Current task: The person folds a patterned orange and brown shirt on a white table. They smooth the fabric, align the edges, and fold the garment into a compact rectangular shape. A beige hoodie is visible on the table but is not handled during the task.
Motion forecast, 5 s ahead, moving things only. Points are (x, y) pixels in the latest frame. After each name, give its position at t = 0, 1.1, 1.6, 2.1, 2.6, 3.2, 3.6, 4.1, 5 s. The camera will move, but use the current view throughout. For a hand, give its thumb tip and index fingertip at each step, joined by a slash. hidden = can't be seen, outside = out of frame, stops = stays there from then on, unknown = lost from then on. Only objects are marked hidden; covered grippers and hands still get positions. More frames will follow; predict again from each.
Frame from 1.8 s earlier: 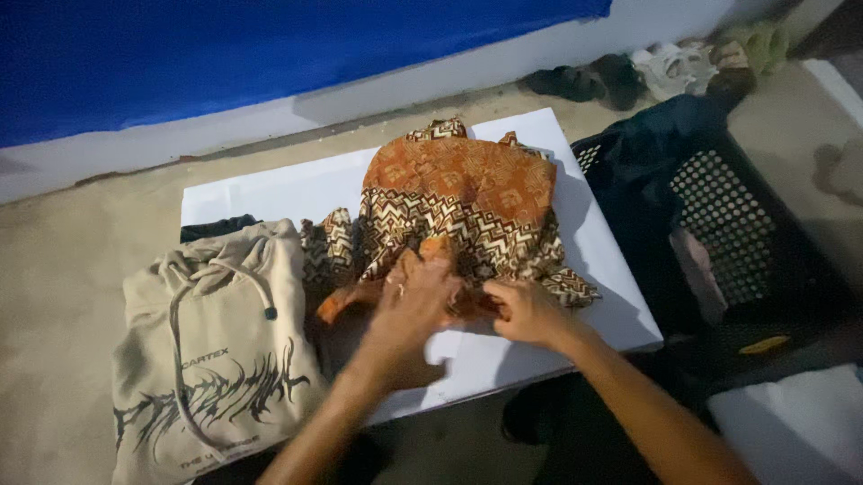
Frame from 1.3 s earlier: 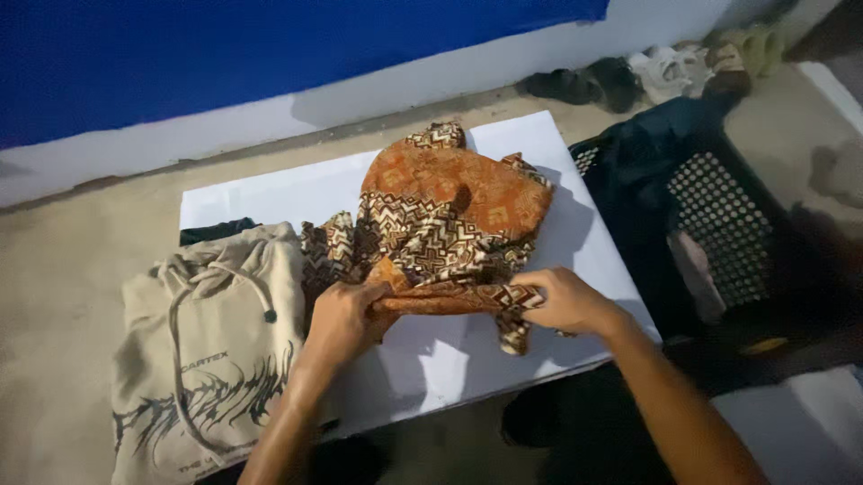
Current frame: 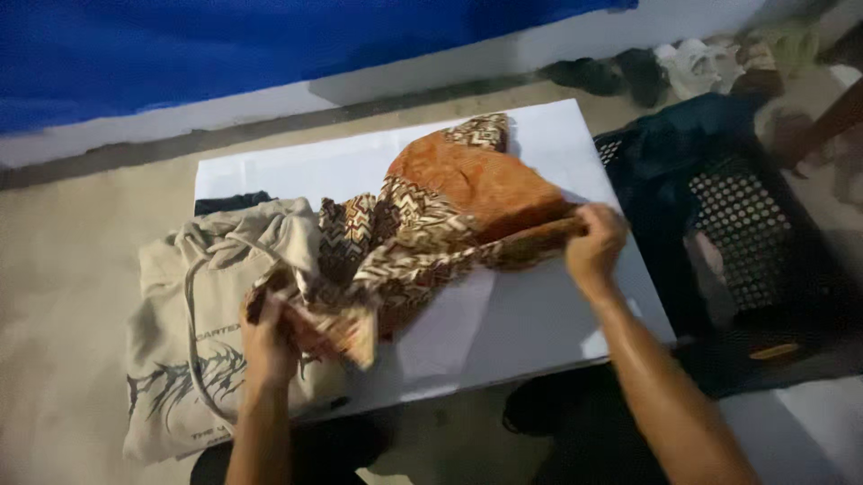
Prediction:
orange and brown patterned shirt: (425, 240) (474, 285) (449, 233) (456, 230) (452, 232) (437, 211) (470, 212) (470, 223) (482, 219)
left hand: (279, 292)/(288, 298) (359, 227)/(345, 212) (280, 116)/(278, 102) (348, 121)/(331, 100) (441, 171)/(416, 141) (547, 135)/(534, 111) (535, 71)/(540, 61) (530, 107)/(507, 110) (553, 93)/(545, 88)
right hand: (583, 224)/(576, 219) (528, 173)/(521, 148) (557, 89)/(570, 95) (548, 139)/(568, 117) (617, 278)/(614, 279) (606, 363)/(606, 355) (658, 383)/(663, 370) (653, 356)/(671, 359) (671, 363)/(675, 352)

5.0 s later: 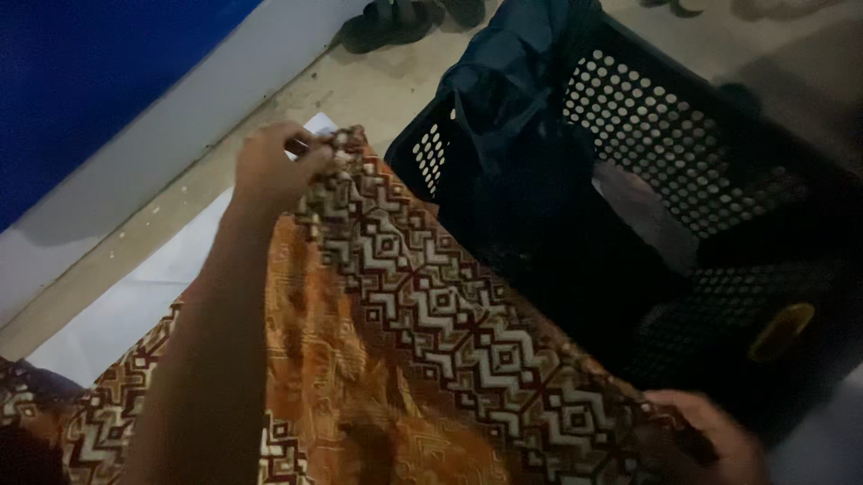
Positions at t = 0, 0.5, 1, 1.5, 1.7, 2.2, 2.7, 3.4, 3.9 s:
orange and brown patterned shirt: (317, 397) (310, 400) (330, 398) (329, 408) (348, 417) (339, 437) outside (333, 461) (311, 467)
left hand: (323, 146)/(310, 141) (319, 137)/(320, 144) (324, 82)/(330, 94) (243, 325)/(213, 294) (139, 435)/(12, 429) (40, 459)/outside outside outside outside
right hand: (654, 424)/(651, 396) (660, 422)/(651, 393) (683, 443)/(702, 439) (645, 387)/(646, 366) (629, 385)/(628, 363) (646, 346)/(637, 322) (541, 430)/(524, 376) outside (585, 437)/(569, 426)

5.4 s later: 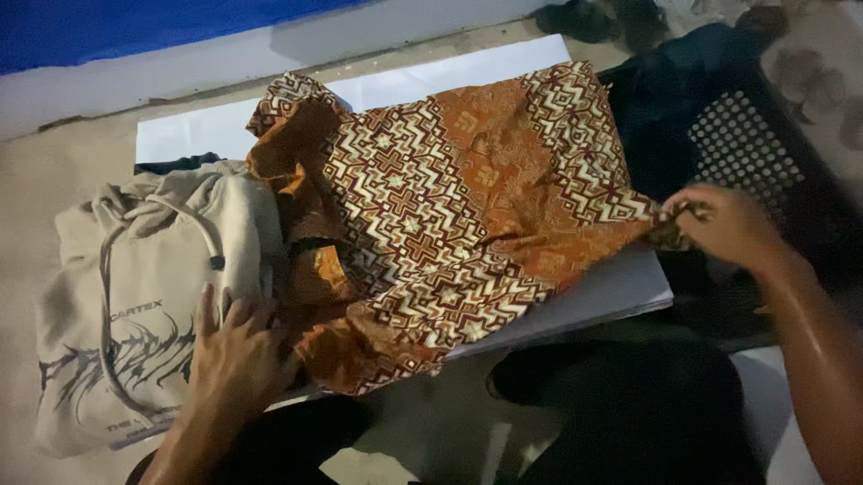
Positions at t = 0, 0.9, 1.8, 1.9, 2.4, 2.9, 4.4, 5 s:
orange and brown patterned shirt: (445, 216) (444, 177) (438, 179) (439, 178) (432, 186) (449, 194) stops
left hand: (296, 352)/(289, 325) (275, 245)/(279, 220) (290, 267)/(288, 243) (289, 274)/(293, 244) (333, 298)/(332, 269) (359, 320)/(375, 289) (311, 301)/(300, 261) (292, 267)/(279, 273)
right hand: (676, 220)/(666, 211) (629, 163)/(665, 127) (618, 206)/(628, 153) (576, 218)/(573, 173) (353, 236)/(360, 215) (322, 210)/(323, 197) (498, 221)/(503, 211) (458, 200)/(462, 199)

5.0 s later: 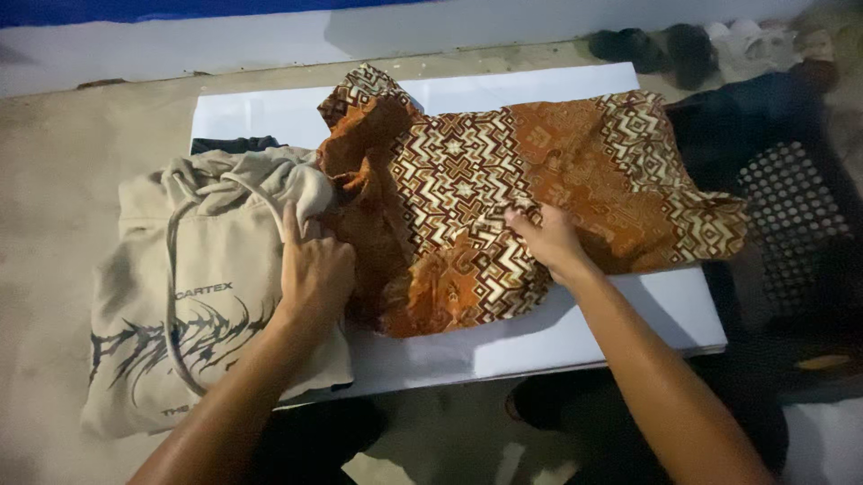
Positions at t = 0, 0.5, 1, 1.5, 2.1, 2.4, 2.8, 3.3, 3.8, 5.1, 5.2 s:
orange and brown patterned shirt: (510, 202) (509, 193) (507, 190) (506, 196) (505, 190) (502, 184) (495, 200) (494, 211) (522, 227) (558, 229) (563, 228)
left hand: (342, 261)/(328, 265) (412, 331)/(395, 287) (346, 271)/(343, 263) (356, 286)/(364, 266) (384, 305)/(358, 286) (411, 264)/(390, 251) (360, 129)/(319, 94) (330, 121)/(328, 113) (383, 238)/(390, 230) (428, 172)/(450, 153) (430, 171)/(442, 152)
right hand: (512, 214)/(514, 213) (510, 201)/(493, 209) (505, 210)/(518, 193) (518, 220)/(528, 181) (493, 222)/(499, 198) (475, 246)/(476, 208) (608, 126)/(603, 93) (610, 119)/(610, 106) (672, 229)/(671, 206) (512, 192)/(521, 137) (466, 185)/(466, 122)

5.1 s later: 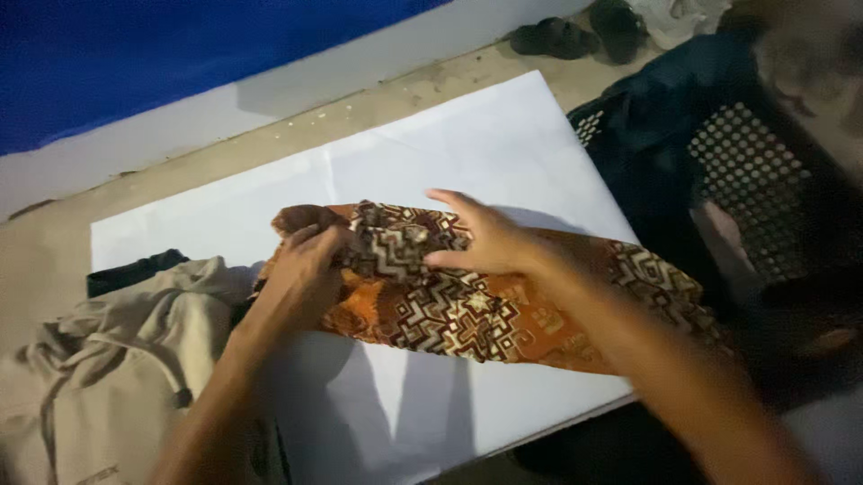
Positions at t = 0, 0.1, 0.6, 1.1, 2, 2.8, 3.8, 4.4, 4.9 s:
orange and brown patterned shirt: (492, 296) (499, 290) (487, 291) (479, 281) (473, 273) (478, 285) stops
left hand: (332, 271)/(348, 247) (334, 268)/(340, 246) (260, 242)/(255, 233) (249, 194)/(223, 168) (280, 254)/(291, 226) (236, 212)/(258, 237) (341, 195)/(317, 197) (376, 202)/(363, 190) (387, 202)/(360, 180)
right hand: (434, 265)/(430, 199) (385, 264)/(369, 195) (441, 190)/(449, 187) (466, 197)/(469, 187) (611, 326)/(605, 292) (701, 342)/(692, 320) (334, 269)/(370, 200) (395, 225)/(441, 208) (441, 276)/(444, 244)

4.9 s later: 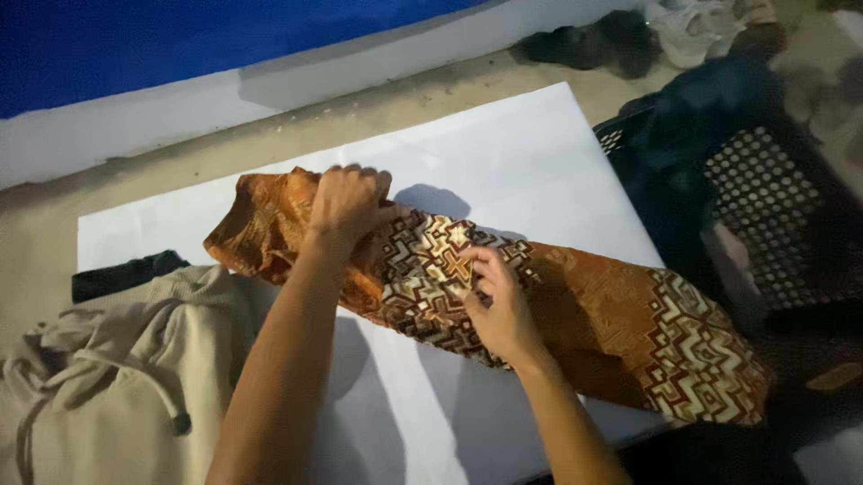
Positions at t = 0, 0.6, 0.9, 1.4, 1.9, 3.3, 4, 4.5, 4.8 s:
orange and brown patterned shirt: (496, 299) (497, 296) (502, 305) (507, 297) (490, 293) (625, 322) (524, 304) (501, 295) (496, 297)
left hand: (401, 211)/(373, 186) (398, 235)/(370, 194) (396, 229)/(367, 195) (397, 237)/(362, 198) (409, 240)/(372, 205) (639, 323)/(606, 271) (541, 352)/(481, 289) (424, 313)/(417, 300) (417, 300)/(421, 315)
right hand: (459, 295)/(463, 260) (436, 330)/(460, 262) (439, 318)/(486, 250) (448, 291)/(476, 235) (668, 305)/(706, 263) outside (495, 244)/(521, 212) (470, 219)/(485, 193) (454, 229)/(458, 222)

